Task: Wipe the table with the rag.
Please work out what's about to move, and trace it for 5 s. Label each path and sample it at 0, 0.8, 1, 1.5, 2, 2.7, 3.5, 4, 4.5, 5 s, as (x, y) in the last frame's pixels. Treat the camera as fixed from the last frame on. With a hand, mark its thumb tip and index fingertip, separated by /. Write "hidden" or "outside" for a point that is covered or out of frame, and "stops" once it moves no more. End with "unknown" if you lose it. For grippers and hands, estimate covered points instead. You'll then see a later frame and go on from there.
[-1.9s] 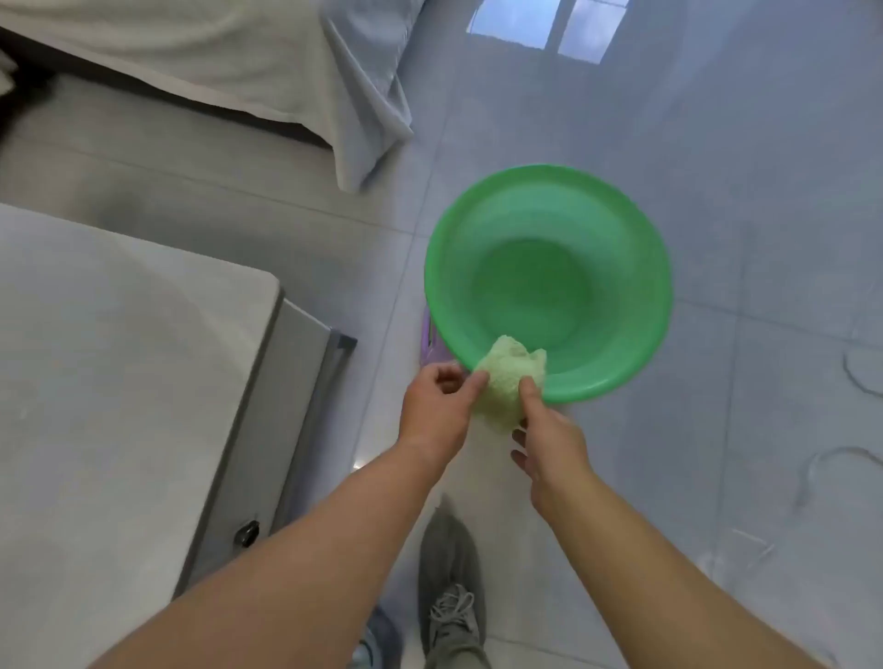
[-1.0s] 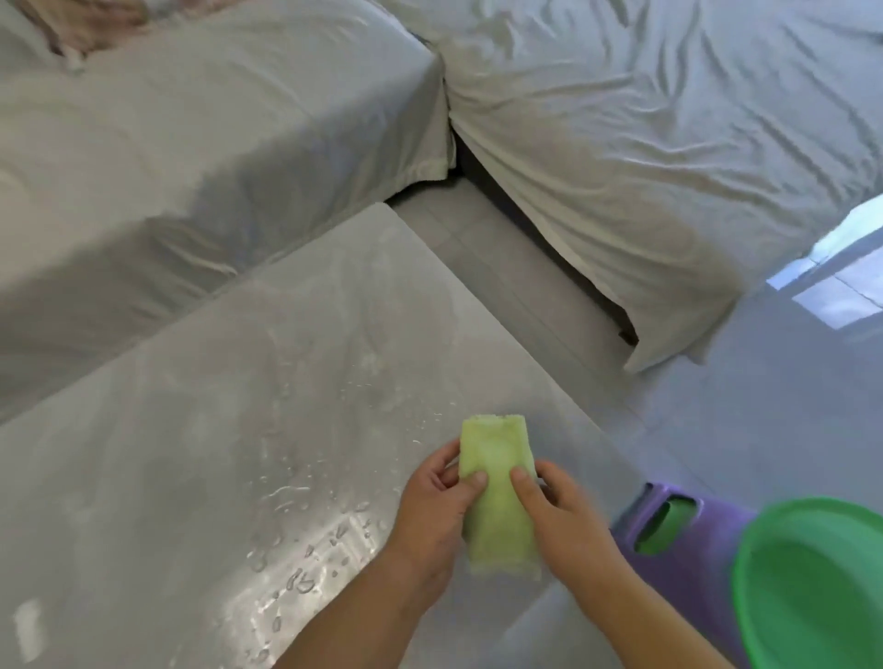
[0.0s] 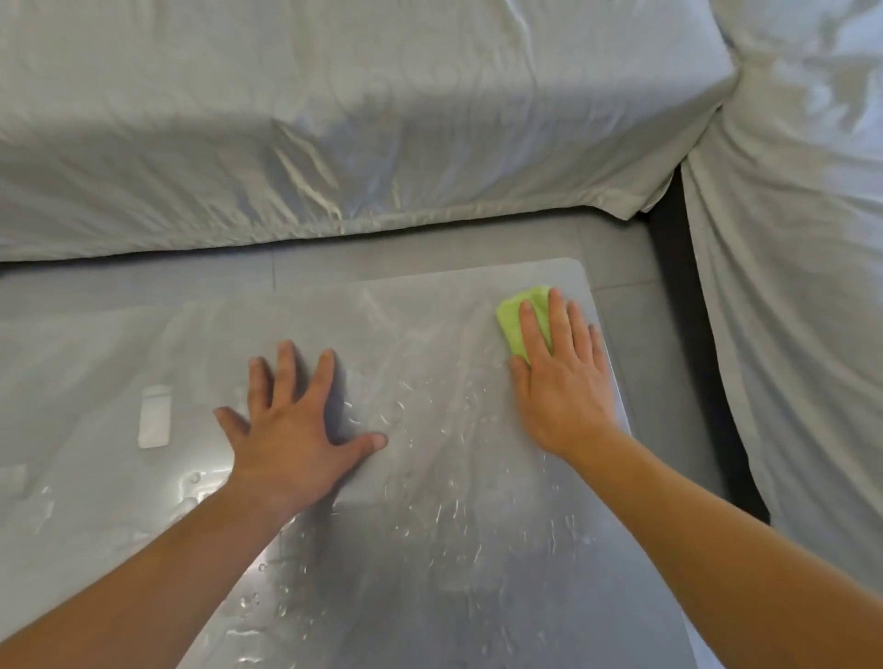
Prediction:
light green rag: (521, 320) (435, 303) (348, 320) (396, 415) (540, 383) (435, 358) (554, 446) (595, 449) (351, 440) (323, 557)
left hand: (384, 433)/(323, 348) (343, 407)/(306, 354) (326, 422)/(296, 371) (347, 488)/(317, 418) (347, 497)/(317, 424) (313, 527)/(294, 464) (379, 599)/(360, 510) (416, 594)/(378, 510) (295, 590)/(283, 511) (258, 591)/(269, 520)
right hand: (517, 356)/(533, 303) (452, 338)/(441, 289) (360, 367)/(354, 311) (418, 457)/(394, 404) (534, 422)/(549, 368) (449, 399)/(437, 346) (556, 494)/(560, 432) (588, 495)/(606, 436) (367, 498)/(367, 430) (357, 615)/(331, 546)

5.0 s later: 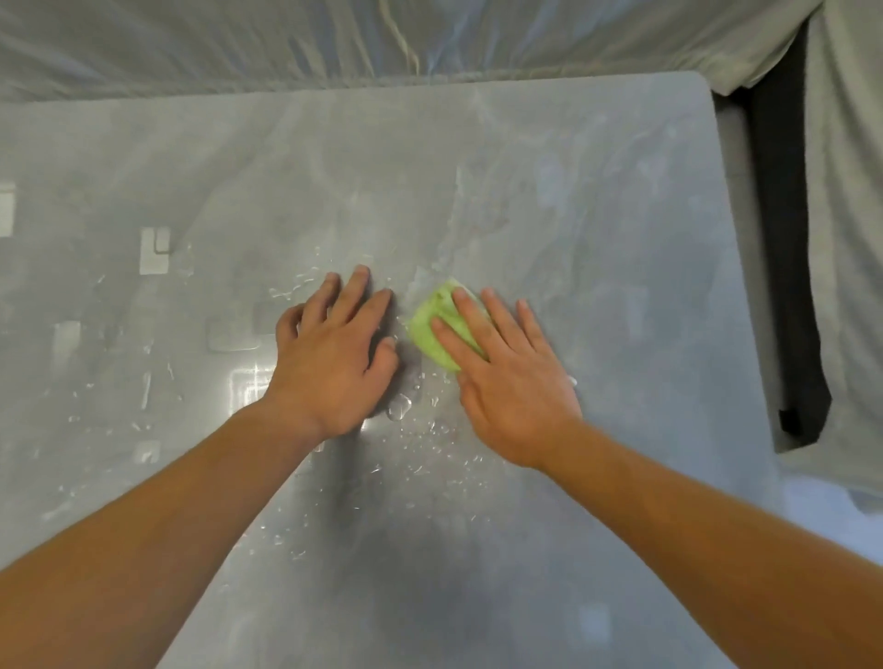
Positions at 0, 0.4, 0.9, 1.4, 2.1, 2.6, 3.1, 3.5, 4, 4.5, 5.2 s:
light green rag: (436, 326) (487, 383) (608, 342) (662, 427) (547, 391) (547, 460) (676, 531) (730, 499) (413, 553) (399, 549) (409, 423)
left hand: (386, 336)/(386, 292) (430, 390)/(429, 342) (472, 454)/(468, 401) (470, 458)/(470, 401) (396, 494)/(400, 429) (426, 515)/(433, 451) (523, 566)/(504, 493) (511, 558)/(502, 497) (343, 498)/(340, 442) (342, 503)/(342, 446) (307, 427)/(299, 370)
right hand: (465, 377)/(443, 318) (511, 432)/(493, 376) (608, 387)/(621, 332) (660, 476)/(678, 415) (542, 444)/(558, 385) (546, 516)/(558, 453) (678, 592)/(682, 522) (724, 550)/(742, 488) (435, 618)/(422, 548) (416, 607)/(409, 540) (405, 478)/(418, 414)

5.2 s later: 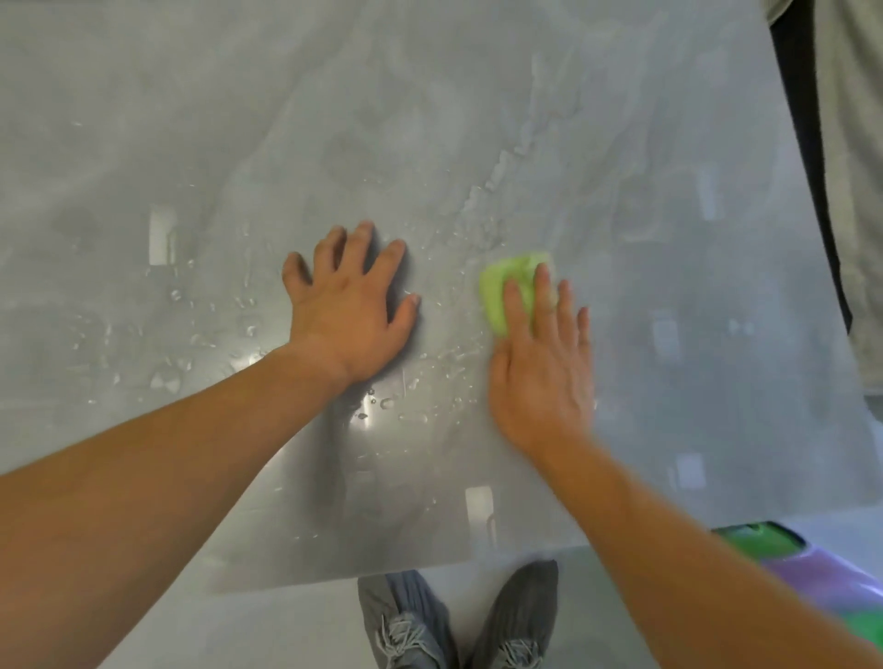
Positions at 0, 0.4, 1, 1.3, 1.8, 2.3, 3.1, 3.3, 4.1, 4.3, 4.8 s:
light green rag: (509, 287) (536, 229) (488, 218) (518, 133) (497, 118) (463, 34) (512, 28) (426, 134) (436, 174) (413, 119) (464, 162)
left hand: (412, 294)/(396, 247) (403, 292)/(395, 249) (405, 196)/(388, 140) (408, 140)/(390, 90) (414, 129)/(398, 86) (413, 132)/(397, 93) (377, 138)/(359, 115) (363, 162)/(347, 133) (343, 221)/(345, 188) (335, 236)/(337, 197) (340, 253)/(340, 214)
right hand: (506, 341)/(517, 279) (526, 278)/(544, 220) (516, 257)/(496, 208) (527, 180)/(524, 126) (526, 155)/(504, 110) (491, 68)/(468, 29) (519, 67)/(519, 17) (454, 174)/(434, 124) (448, 223)/(443, 164) (425, 165)/(426, 110) (463, 212)/(472, 154)

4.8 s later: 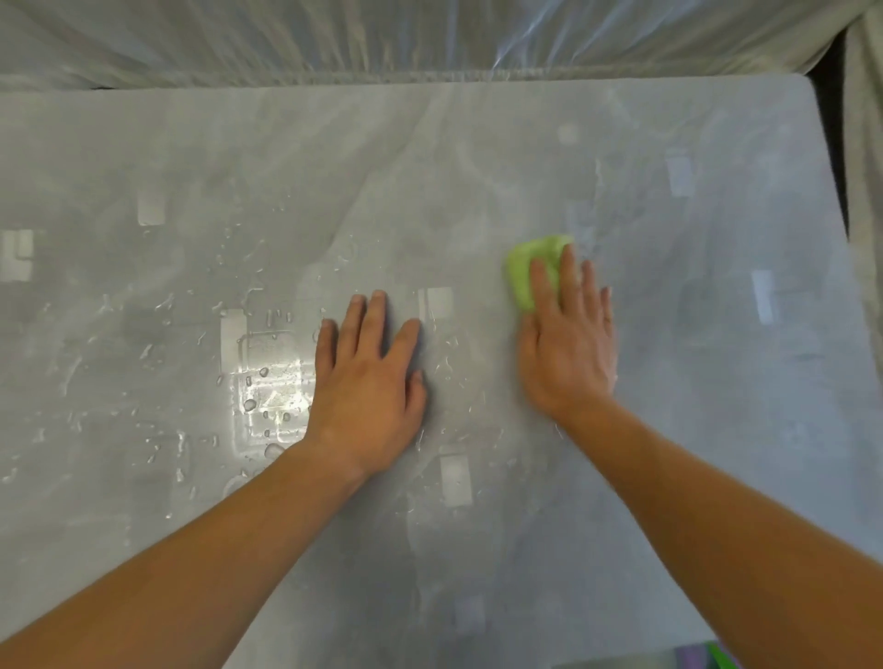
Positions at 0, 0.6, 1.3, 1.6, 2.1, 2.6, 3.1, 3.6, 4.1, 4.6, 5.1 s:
light green rag: (533, 269) (530, 338) (425, 396) (456, 409) (441, 484) (428, 501) (516, 524) (363, 488) (385, 432) (432, 445) (436, 455)
left hand: (415, 368)/(411, 321) (415, 429)/(407, 377) (391, 458)/(375, 390) (388, 494)/(378, 439) (373, 528)/(371, 466) (348, 563)/(349, 492) (342, 610)/(338, 540) (288, 588)/(287, 513) (253, 515)/(243, 456) (401, 447)/(386, 370) (417, 440)/(420, 416)
right hand: (531, 319)/(540, 261) (549, 388)/(536, 333) (458, 442)/(432, 387) (472, 462)/(463, 401) (462, 536)/(450, 474) (448, 557)/(437, 493) (522, 579)/(522, 514) (377, 543)/(376, 475) (402, 484)/(393, 423) (426, 473)/(482, 422) (453, 491)/(485, 489)

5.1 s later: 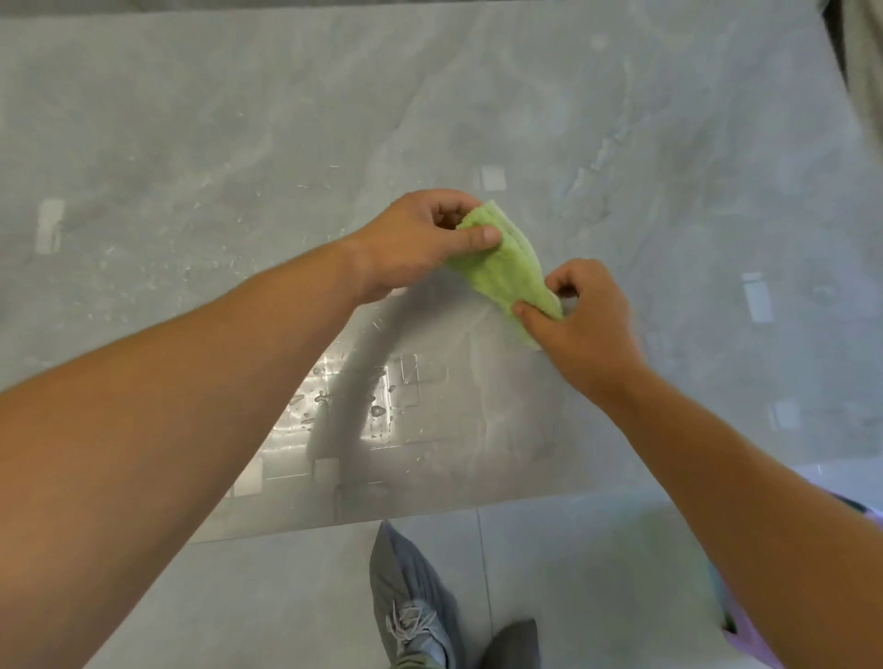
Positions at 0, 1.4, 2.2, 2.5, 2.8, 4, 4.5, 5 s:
light green rag: (505, 266) (450, 125) (446, 53) (378, 46) (387, 11) (393, 116) (331, 148) (407, 176)
left hand: (493, 238)/(490, 233) (354, 120)/(331, 80) (337, 113)/(335, 83) (327, 104)/(317, 76) (308, 135)/(290, 108) (289, 202)/(282, 180) (294, 226)/(277, 198) (316, 287)/(304, 260)
right hand: (518, 308)/(549, 297) (480, 156)/(456, 124) (475, 84)/(450, 50) (402, 80)/(381, 46) (399, 47)/(385, 14) (392, 158)/(396, 112) (352, 191)/(338, 156) (424, 213)/(413, 177)

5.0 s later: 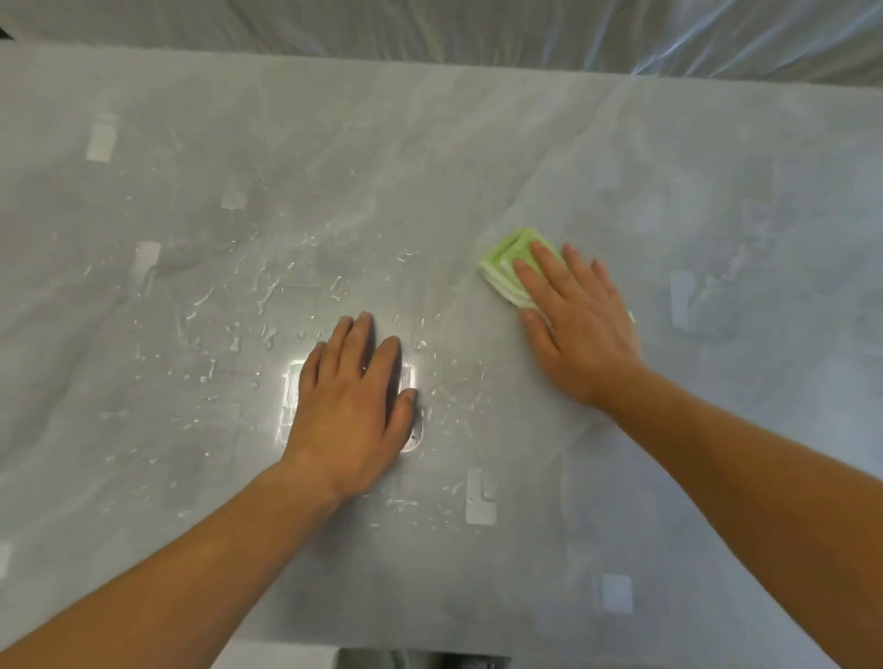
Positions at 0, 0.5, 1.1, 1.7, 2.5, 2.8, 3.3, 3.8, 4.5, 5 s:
light green rag: (516, 265) (545, 301) (392, 294) (479, 333) (413, 313) (459, 362) (484, 419) (598, 539) (323, 524) (307, 395)
left hand: (408, 386)/(395, 344) (381, 418)/(372, 375) (372, 415)/(368, 367) (374, 428)/(365, 368) (350, 454)/(337, 384) (344, 458)/(332, 386) (334, 478)/(314, 401) (324, 542)/(322, 464) (225, 494)/(231, 423) (176, 447)/(184, 385)
right hand: (530, 309)/(521, 265) (546, 348)/(554, 296) (406, 341)/(398, 291) (471, 386)/(482, 329) (398, 357)/(420, 305) (458, 415)/(465, 358) (469, 478)/(485, 414) (559, 590)/(604, 529) (336, 589)/(333, 524) (298, 453)/(320, 394)

